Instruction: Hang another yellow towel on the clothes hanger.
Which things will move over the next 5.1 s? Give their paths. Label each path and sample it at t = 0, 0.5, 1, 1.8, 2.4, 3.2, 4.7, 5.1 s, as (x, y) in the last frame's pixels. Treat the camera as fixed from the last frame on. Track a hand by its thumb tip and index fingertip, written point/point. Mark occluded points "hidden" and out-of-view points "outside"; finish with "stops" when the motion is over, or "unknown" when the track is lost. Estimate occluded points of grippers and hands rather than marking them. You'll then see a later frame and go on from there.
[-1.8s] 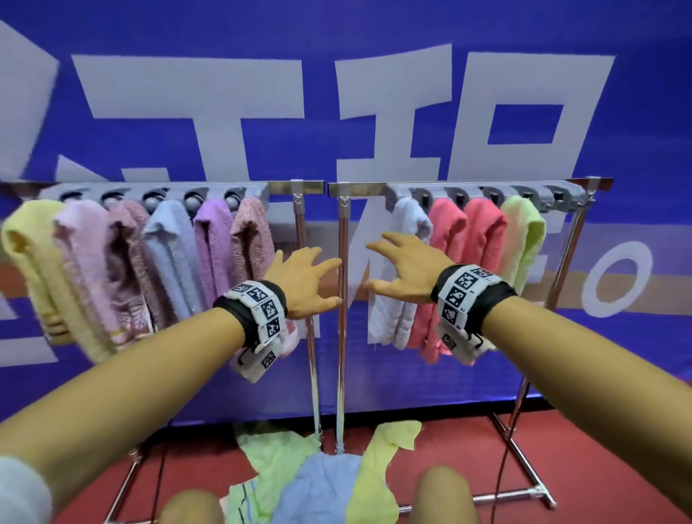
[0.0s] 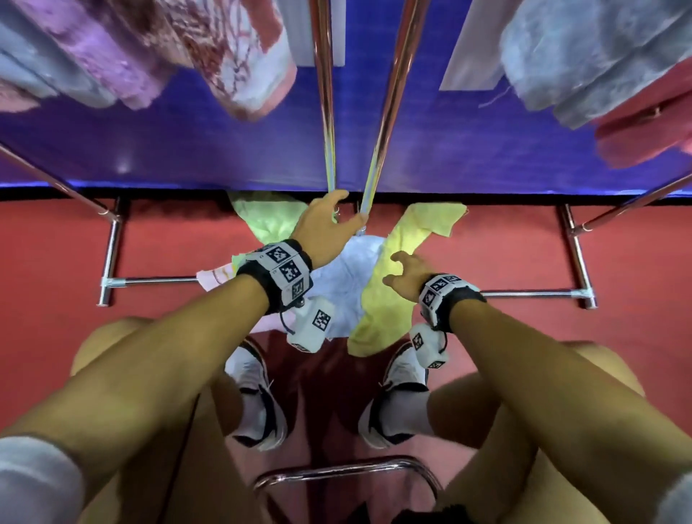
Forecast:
yellow towel: (389, 281) (389, 281) (393, 271) (340, 259) (300, 264) (319, 348) (319, 348) (311, 350)
left hand: (367, 215)/(349, 196) (352, 240)/(347, 220) (339, 252)/(337, 235) (345, 247)/(328, 239) (229, 268)/(227, 284) (281, 315)/(271, 306) (311, 325)/(308, 315) (298, 336)/(291, 328)
right hand: (383, 278)/(393, 258) (360, 311)/(361, 299) (369, 312)/(374, 303) (374, 200)/(372, 189) (283, 334)/(276, 289) (306, 357)/(302, 341) (332, 329)/(331, 321) (317, 332)/(318, 327)

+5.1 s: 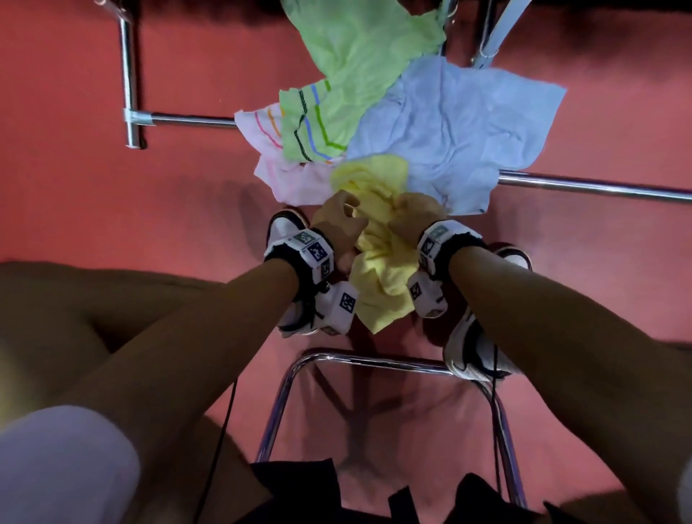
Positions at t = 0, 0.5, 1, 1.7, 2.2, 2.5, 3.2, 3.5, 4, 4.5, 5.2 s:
yellow towel: (378, 240) (373, 315) hidden (396, 443) (434, 428) (455, 394) (405, 377) (371, 327) (352, 317) (403, 359) (424, 374)
left hand: (364, 219)/(356, 207) (380, 207)/(398, 177) unknown
right hand: (390, 217)/(391, 209) (366, 158)/(350, 121) unknown

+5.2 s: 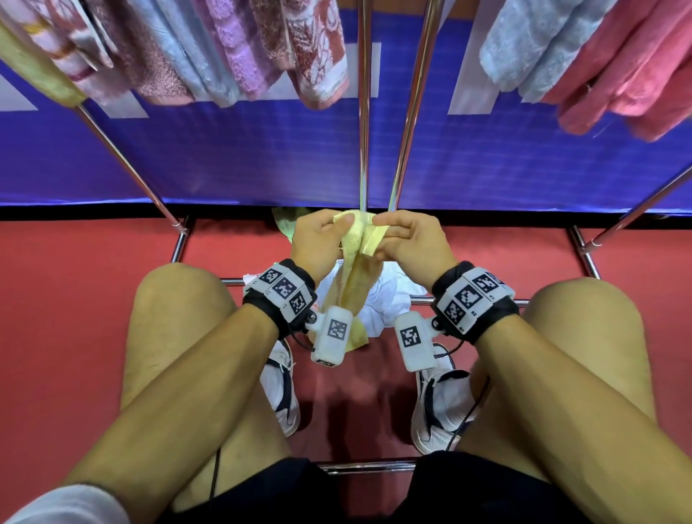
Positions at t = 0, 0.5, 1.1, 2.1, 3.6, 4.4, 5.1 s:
yellow towel: (355, 279) (360, 282) (362, 284) (356, 286) (333, 267) (337, 266) (344, 250)
left hand: (350, 219)/(356, 227) (360, 228)/(365, 223) (366, 227)/(376, 225) (361, 240)/(373, 228) (309, 205)/(319, 202) (289, 206)/(300, 203) (283, 185)/(289, 177)
right hand: (381, 249)/(374, 229) (372, 236)/(371, 234) (370, 233)/(371, 235) (366, 232)/(372, 239) (384, 248)/(388, 251) (391, 217)/(396, 220) (396, 187)/(393, 198)

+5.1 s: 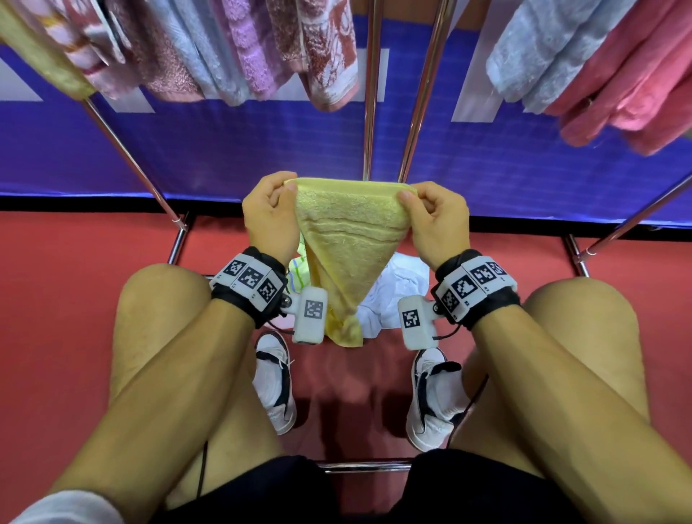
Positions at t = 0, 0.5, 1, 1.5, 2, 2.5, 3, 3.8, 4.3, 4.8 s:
yellow towel: (348, 251) (344, 254) (369, 150) outside outside outside outside outside outside outside
left hand: (290, 185)/(296, 177) (283, 167)/(289, 157) outside unknown
right hand: (401, 191)/(398, 202) (418, 171)/(409, 176) outside unknown

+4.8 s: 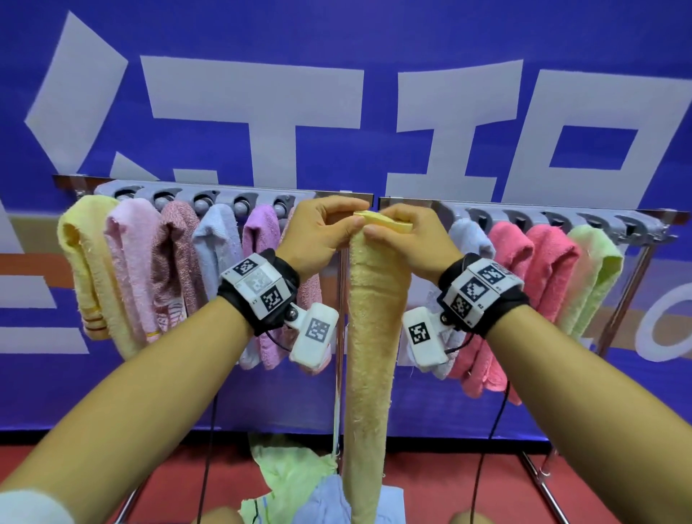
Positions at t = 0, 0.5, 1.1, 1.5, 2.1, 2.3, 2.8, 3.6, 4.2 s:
yellow towel: (371, 367) (367, 345) (350, 332) (357, 349) (365, 313) (358, 336) (372, 308) (542, 328) (632, 326)
left hand: (362, 220)/(367, 206) (388, 316)/(385, 309) (390, 250)/(392, 259) (357, 267)/(366, 276) (363, 252)/(366, 266) (381, 247)/(389, 263) (375, 253)/(375, 268) (558, 232)/(557, 232) (678, 238)/(672, 230)
right hand: (362, 227)/(369, 223) (393, 184)/(398, 193) (394, 227)/(388, 239) (350, 244)/(346, 279) (392, 231)/(402, 254) (372, 237)/(357, 258) (387, 236)/(386, 249) (573, 245)/(589, 241) (687, 236)/outside

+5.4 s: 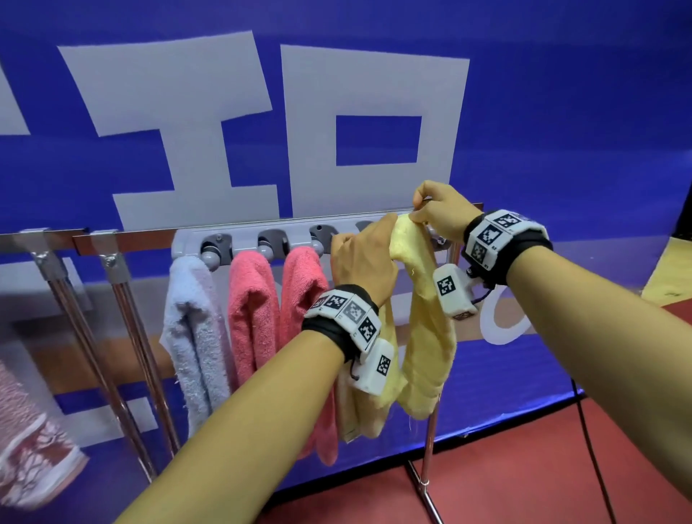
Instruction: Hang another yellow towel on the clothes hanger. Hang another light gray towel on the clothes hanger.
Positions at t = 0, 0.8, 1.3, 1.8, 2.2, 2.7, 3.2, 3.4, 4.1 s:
yellow towel: (422, 319) (403, 334) (409, 312) (409, 312) (409, 312) hidden hidden hidden hidden
left hand: (373, 259)/(394, 223) (402, 276)/(400, 244) (183, 348)/(195, 293) (4, 520)/(33, 441) outside/(39, 516) outside outside outside outside
right hand: (417, 216)/(417, 207) (425, 232)/(406, 223) (206, 320)/(199, 286) (20, 509)/(36, 448) outside outside outside outside outside

